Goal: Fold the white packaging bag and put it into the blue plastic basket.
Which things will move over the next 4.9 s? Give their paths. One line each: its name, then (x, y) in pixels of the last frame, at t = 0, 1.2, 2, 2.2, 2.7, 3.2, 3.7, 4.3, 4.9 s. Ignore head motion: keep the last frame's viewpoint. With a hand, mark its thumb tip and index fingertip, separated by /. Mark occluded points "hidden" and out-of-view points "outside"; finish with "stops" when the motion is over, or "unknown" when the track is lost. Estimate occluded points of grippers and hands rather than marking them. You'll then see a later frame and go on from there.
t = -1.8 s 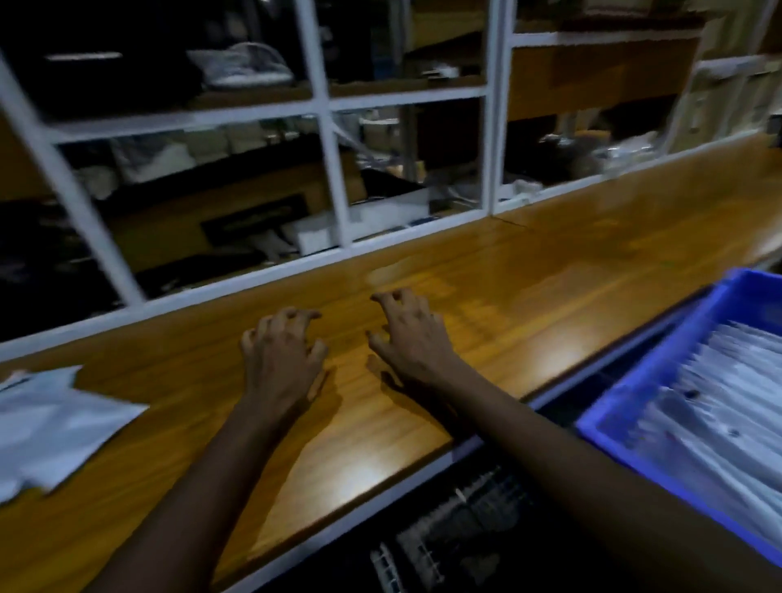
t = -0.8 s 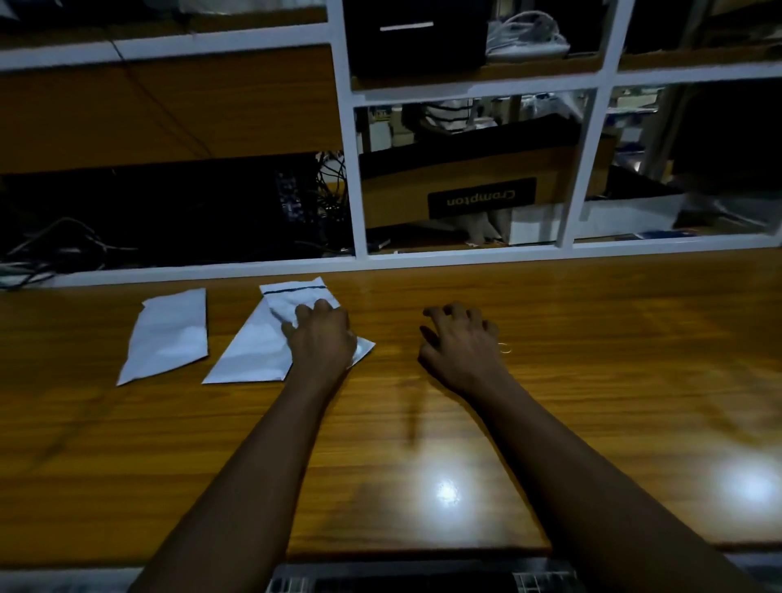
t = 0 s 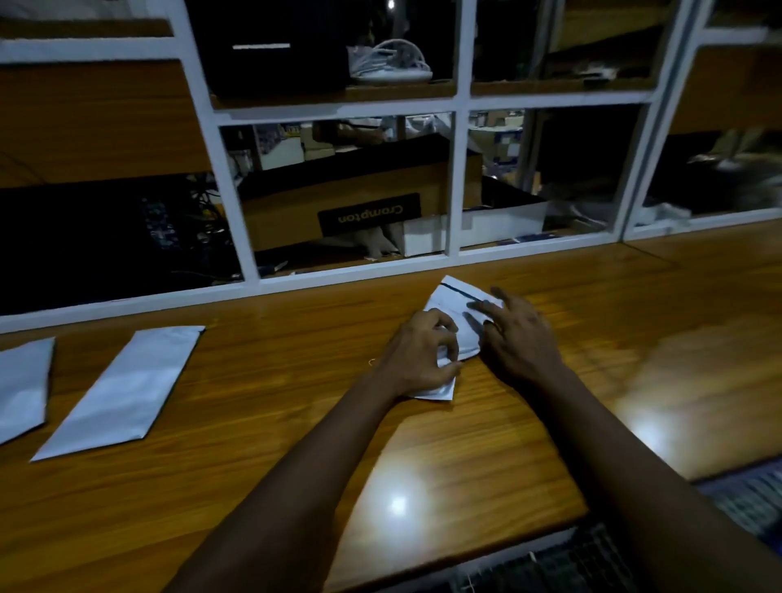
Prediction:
white packaging bag with black stripe: (450, 333) (513, 360) (504, 360) (502, 359) (503, 359) (498, 358) (493, 355) (494, 356) (499, 358)
left hand: (459, 369)/(454, 358) (476, 337)/(475, 322) (477, 347)/(476, 324) (502, 337)/(504, 321) (504, 341)/(505, 320) (483, 346)/(477, 322) (477, 361)/(467, 326) (471, 362)/(462, 327) (459, 375)/(457, 338)
right hand: (482, 324)/(474, 306) (491, 342)/(492, 337) (488, 350)/(487, 333) (508, 344)/(513, 319) (517, 344)/(519, 325) (508, 344)/(516, 327) (486, 360)/(495, 327) (477, 360)/(486, 326) (482, 367)/(487, 329)

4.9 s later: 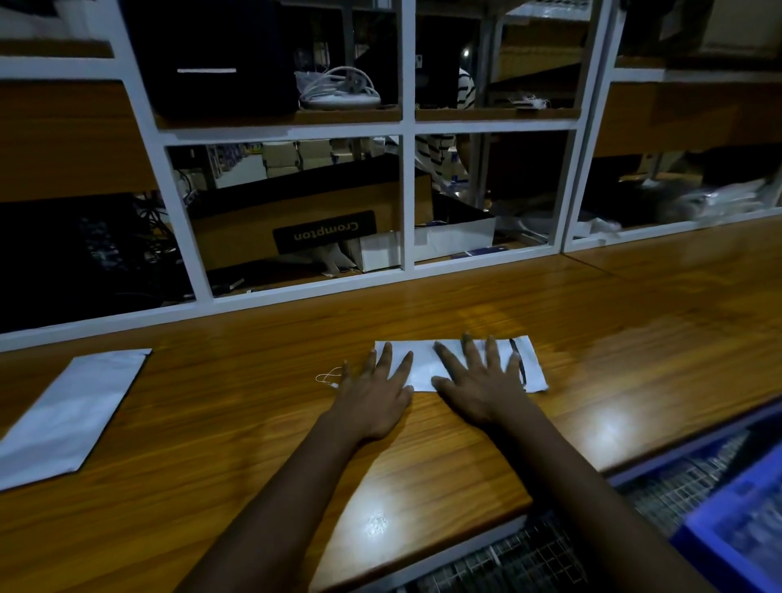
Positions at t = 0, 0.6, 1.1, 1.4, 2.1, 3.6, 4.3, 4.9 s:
white packaging bag with black stripe: (452, 366) (460, 366) (455, 365) (455, 367) (447, 372) (459, 383) (693, 364) outside
left hand: (411, 383)/(410, 348) (429, 360)/(431, 335) (436, 369)/(424, 338) (430, 363)/(434, 338) (419, 380)/(406, 341) (412, 376)/(414, 347) (551, 354)/(546, 312) (698, 412)/(692, 377)
right hand: (433, 375)/(438, 338) (435, 360)/(437, 343) (464, 356)/(477, 337) (450, 368)/(447, 339) (463, 374)/(485, 341) (442, 404)/(446, 349) (617, 383)/(643, 306) outside

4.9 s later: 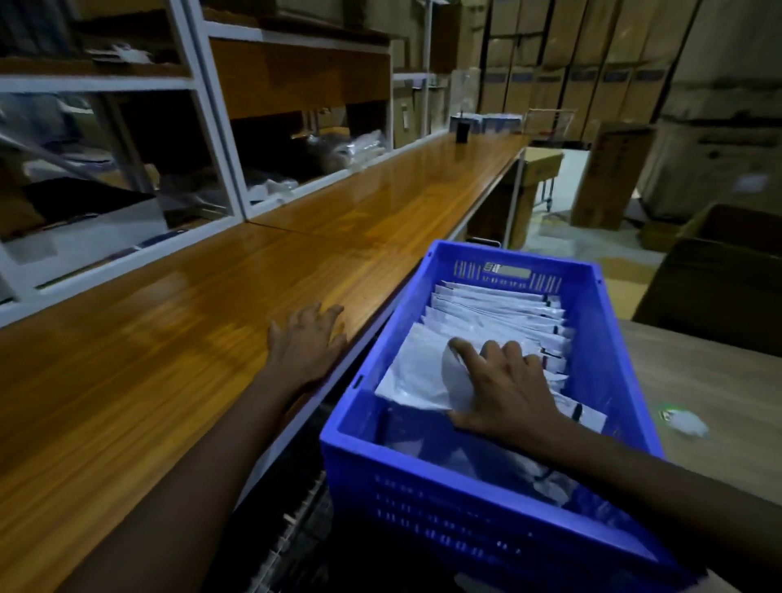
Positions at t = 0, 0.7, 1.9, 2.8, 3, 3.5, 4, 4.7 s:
white packaging bag with black stripe: (483, 394) (471, 445) (470, 445) (399, 412) stops
left hand: (344, 331)/(338, 305) (341, 330)/(337, 309) (339, 334)/(336, 313) (106, 392)/(103, 362) outside outside outside outside
right hand: (447, 413)/(452, 341) (440, 466)/(427, 392) (433, 466)/(428, 370) (171, 368)/(167, 317) outside outside outside outside

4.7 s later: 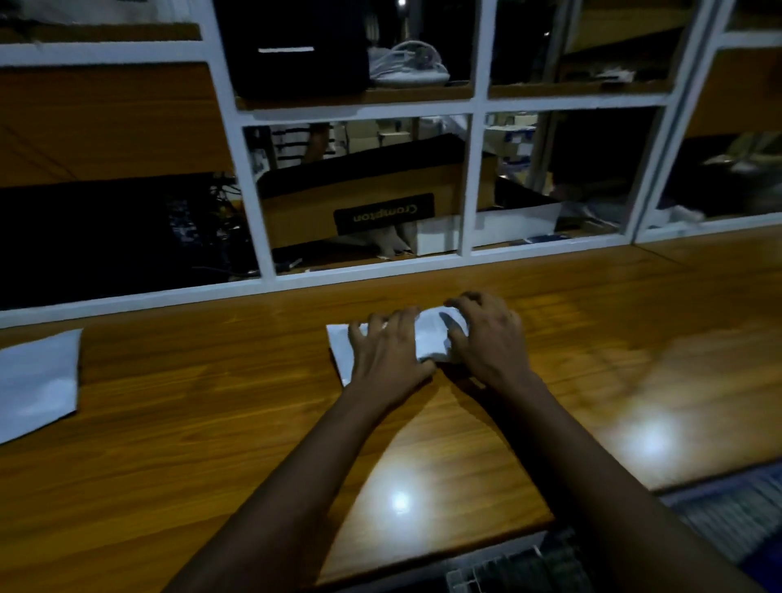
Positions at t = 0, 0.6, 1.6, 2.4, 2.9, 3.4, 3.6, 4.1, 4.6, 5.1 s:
long white packaging bag: (409, 342) (550, 354) (556, 356) (551, 350) (555, 353) (555, 354) (555, 351) (554, 352) (558, 356) (557, 357)
left hand: (436, 354)/(418, 307) (541, 349)/(538, 319) (554, 349)/(555, 319) (517, 340)/(515, 316) (531, 327)/(531, 311) (552, 344)/(557, 319) (555, 339)/(557, 318) (524, 339)/(521, 318) (511, 358)/(510, 326) (517, 351)/(521, 326)
right hand: (451, 321)/(449, 307) (573, 348)/(578, 338) (563, 344)/(564, 334) (525, 338)/(524, 318) (555, 334)/(556, 320) (564, 349)/(564, 332) (563, 348)/(566, 326) (579, 342)/(583, 339) (526, 354)/(531, 324) (529, 354)/(534, 328)

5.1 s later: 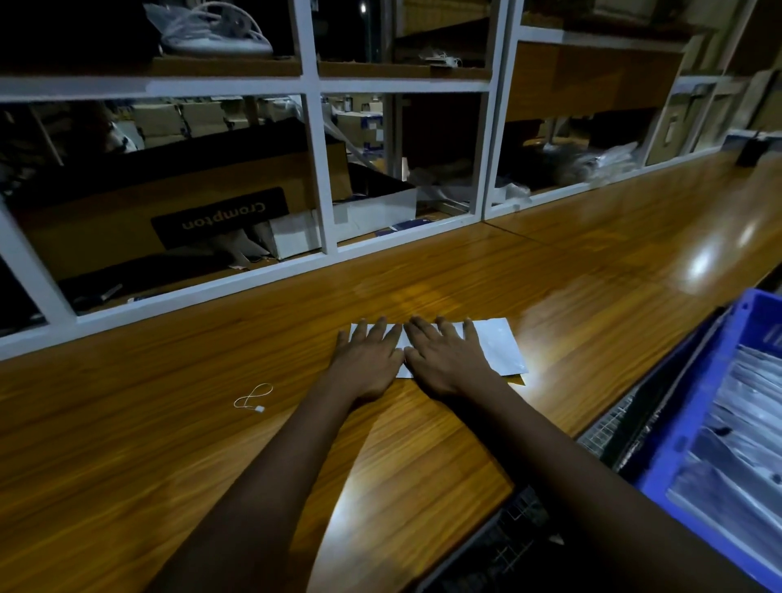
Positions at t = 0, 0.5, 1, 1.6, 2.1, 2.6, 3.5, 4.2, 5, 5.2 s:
long white packaging bag: (434, 350) (435, 351) (435, 348) (432, 347) (424, 364) (447, 371) outside outside outside outside
left hand: (395, 351)/(396, 322) (440, 339)/(435, 316) (434, 331)/(429, 313) (406, 339)/(398, 315) (393, 356)/(383, 329) (393, 355)/(389, 329) (617, 385)/(605, 354) (628, 383)/(613, 355) (627, 387)/(613, 358) (625, 389)/(612, 359)
right hand: (407, 352)/(409, 322) (457, 346)/(467, 347) (461, 337)/(470, 339) (440, 336)/(456, 311) (419, 380)/(436, 331) (425, 386)/(428, 322) outside (730, 555)/(693, 514) outside/(729, 480) (737, 592)/(735, 464)

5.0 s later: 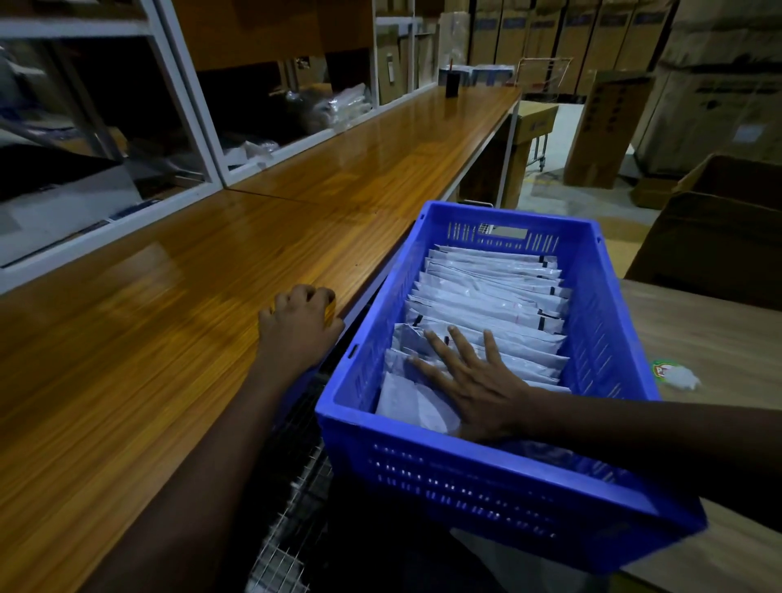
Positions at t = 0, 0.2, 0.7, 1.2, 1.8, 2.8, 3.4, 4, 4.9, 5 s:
white packaging bag: hidden hidden hidden hidden hidden outside (0, 422) (105, 383) (119, 375) (120, 376)
left hand: (338, 315)/(328, 293) (337, 317)/(328, 294) (235, 326)/(233, 308) outside unknown
right hand: (430, 438)/(421, 353) (431, 429)/(421, 341) (308, 299)/(305, 258) outside outside outside (22, 427)/(62, 396) (99, 372)/(129, 354) (109, 368)/(132, 347) (122, 372)/(144, 354)

